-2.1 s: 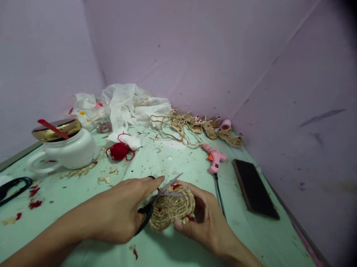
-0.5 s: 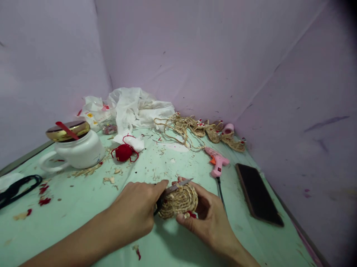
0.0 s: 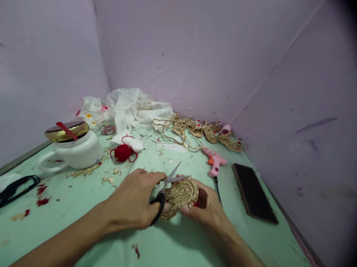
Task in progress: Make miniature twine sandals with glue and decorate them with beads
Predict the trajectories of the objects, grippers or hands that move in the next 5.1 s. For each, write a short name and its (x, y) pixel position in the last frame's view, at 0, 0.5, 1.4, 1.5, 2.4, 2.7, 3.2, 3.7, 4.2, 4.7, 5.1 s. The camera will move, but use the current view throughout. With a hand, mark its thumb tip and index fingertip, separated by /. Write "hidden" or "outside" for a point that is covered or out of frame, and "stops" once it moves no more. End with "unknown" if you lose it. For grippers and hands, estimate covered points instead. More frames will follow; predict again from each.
miniature twine sandal: (180, 197) (175, 199) (179, 199) (181, 204) (176, 171) (191, 186) (200, 182) (197, 189) (196, 191) (200, 188) (198, 188)
black-handled scissors: (166, 185) (165, 190) (160, 173) (158, 171) (147, 167) (169, 185) (173, 191) (170, 190) stops
left hand: (162, 204)/(168, 191) (151, 206)/(166, 190) (165, 187)/(165, 178) (166, 186)/(164, 173) (160, 176)/(154, 165) (180, 197)/(174, 187) (163, 207)/(172, 187) (158, 206)/(169, 187) (158, 211)/(170, 189) (157, 207)/(170, 189) (159, 209)/(170, 184)
right hand: (184, 210)/(178, 181) (174, 215)/(171, 187) (190, 199)/(186, 177) (188, 196)/(187, 179) (182, 195)/(180, 177) (191, 182)/(186, 178) (198, 178)/(193, 173) (190, 190)/(193, 175) (188, 194)/(191, 175) (191, 190)/(196, 169) (189, 191)/(193, 170)

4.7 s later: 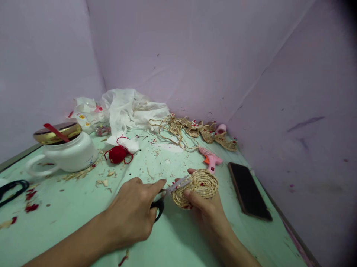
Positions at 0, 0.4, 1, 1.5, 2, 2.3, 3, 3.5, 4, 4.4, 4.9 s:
miniature twine sandal: (195, 188) (194, 188) (194, 189) (193, 190) (188, 193) (190, 192) (190, 187) (180, 191) (178, 196) (174, 196) (174, 195)
black-handled scissors: (165, 193) (164, 191) (163, 192) (164, 193) (165, 195) (165, 193) (142, 165) (137, 163) stops
left hand: (153, 208)/(166, 190) (154, 211)/(166, 184) (149, 208)/(163, 192) (149, 211)/(162, 199) (151, 213)/(164, 190) (149, 211)/(165, 197) (139, 175)/(143, 167) (161, 191)/(167, 192) (162, 193)/(160, 191) (160, 198)/(163, 198) (162, 197)/(163, 200)
right hand: (186, 190)/(191, 169) (184, 191)/(189, 170) (184, 192)/(193, 169) (183, 194)/(190, 170) (178, 198)/(184, 173) (179, 196)/(186, 171) (183, 189)/(185, 176) (183, 199)/(182, 178) (175, 196)/(174, 190) (173, 200)/(172, 195) (177, 199)/(174, 197)

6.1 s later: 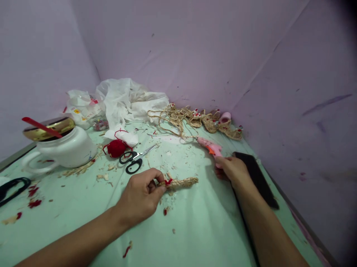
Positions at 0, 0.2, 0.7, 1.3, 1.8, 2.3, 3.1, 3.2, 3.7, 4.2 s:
miniature twine sandal: (180, 183) (179, 185) (177, 185) (176, 185) (174, 184) (185, 177) (193, 174) (193, 174) (202, 168) (194, 176)
black-handled scissors: (137, 156) (137, 156) (137, 156) (137, 156) (137, 156) (137, 156) (136, 154) (135, 154) (154, 173) (167, 183)
pink glue gun: (213, 149) (220, 147) (209, 151) stops
left hand: (163, 187)/(162, 187) (163, 187)/(163, 187) (164, 187)/(167, 189) (165, 188)/(169, 191) (164, 184)/(165, 186) (170, 180)/(162, 177) (123, 164)/(130, 156) (124, 164)/(131, 153) (155, 189)/(159, 175) (152, 199)/(167, 177)
right hand: (215, 162)/(218, 166) (218, 164)/(216, 162) (191, 176)/(186, 173) (175, 192)/(178, 185) (183, 190)/(181, 194) (182, 183)/(183, 168) (192, 178)/(194, 168) (192, 177)/(194, 168) (202, 168)/(206, 159) (191, 180)/(190, 165)

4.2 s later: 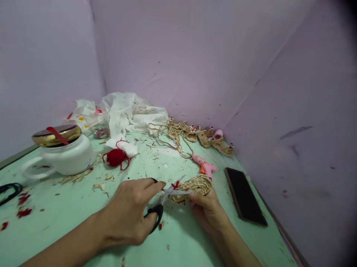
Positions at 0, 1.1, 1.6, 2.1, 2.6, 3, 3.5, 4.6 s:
miniature twine sandal: (191, 188) (191, 192) (193, 189) (189, 194) (190, 193) (195, 187) (191, 191) (171, 184)
black-handled scissors: (165, 195) (163, 198) (151, 177) (163, 198) (162, 199) (152, 178) (161, 195) (142, 169)
left hand: (150, 211)/(166, 189) (146, 214)/(164, 204) (146, 192)/(158, 174) (144, 215)/(166, 193) (142, 212)/(161, 206) (147, 192)/(159, 178) (144, 207)/(158, 205) (158, 192)/(155, 193)
right hand: (189, 192)/(187, 178) (188, 195)/(188, 185) (190, 191)/(193, 184) (183, 199)/(183, 192) (185, 198)/(188, 189) (192, 188)/(194, 181) (188, 193)/(189, 185) (204, 175)/(202, 168)

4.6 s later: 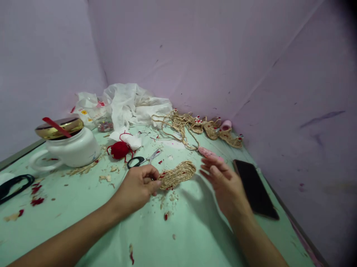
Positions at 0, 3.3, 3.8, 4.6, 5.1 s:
miniature twine sandal: (176, 176) (182, 182) (185, 189) (182, 194) (180, 197)
pink glue gun: (213, 158) (219, 174) stops
left hand: (163, 184)/(160, 185) (164, 186)/(164, 186) (167, 182)/(166, 190) (172, 193)/(175, 197) (169, 195)/(173, 202)
right hand: (212, 167)/(209, 160) (225, 173)/(226, 174) (196, 194)/(191, 191) (194, 199)/(189, 197) (197, 202)/(192, 203)

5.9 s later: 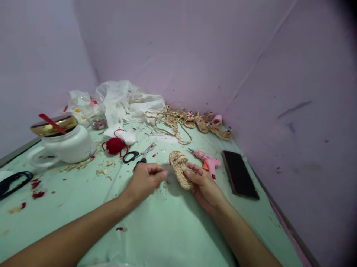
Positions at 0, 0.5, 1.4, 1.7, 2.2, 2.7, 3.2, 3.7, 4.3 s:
miniature twine sandal: (182, 170) (171, 179) (174, 174) (173, 175) (176, 177) (179, 185) (186, 172) (190, 171) (189, 172)
left hand: (170, 173)/(166, 179) (166, 185)/(164, 189) (166, 175)/(167, 182) (165, 174)/(164, 175) (161, 165)/(162, 173) (167, 172)/(166, 164) (167, 171)/(166, 172) (140, 168)/(142, 167) (131, 158)/(129, 161)
right hand: (183, 170)/(187, 165) (181, 176)/(183, 170) (178, 175)/(178, 177) (177, 175)/(177, 177) (176, 177)/(174, 177) (179, 181)/(168, 193) (183, 175)/(182, 166) (189, 172)/(187, 168) (189, 172)/(186, 168)

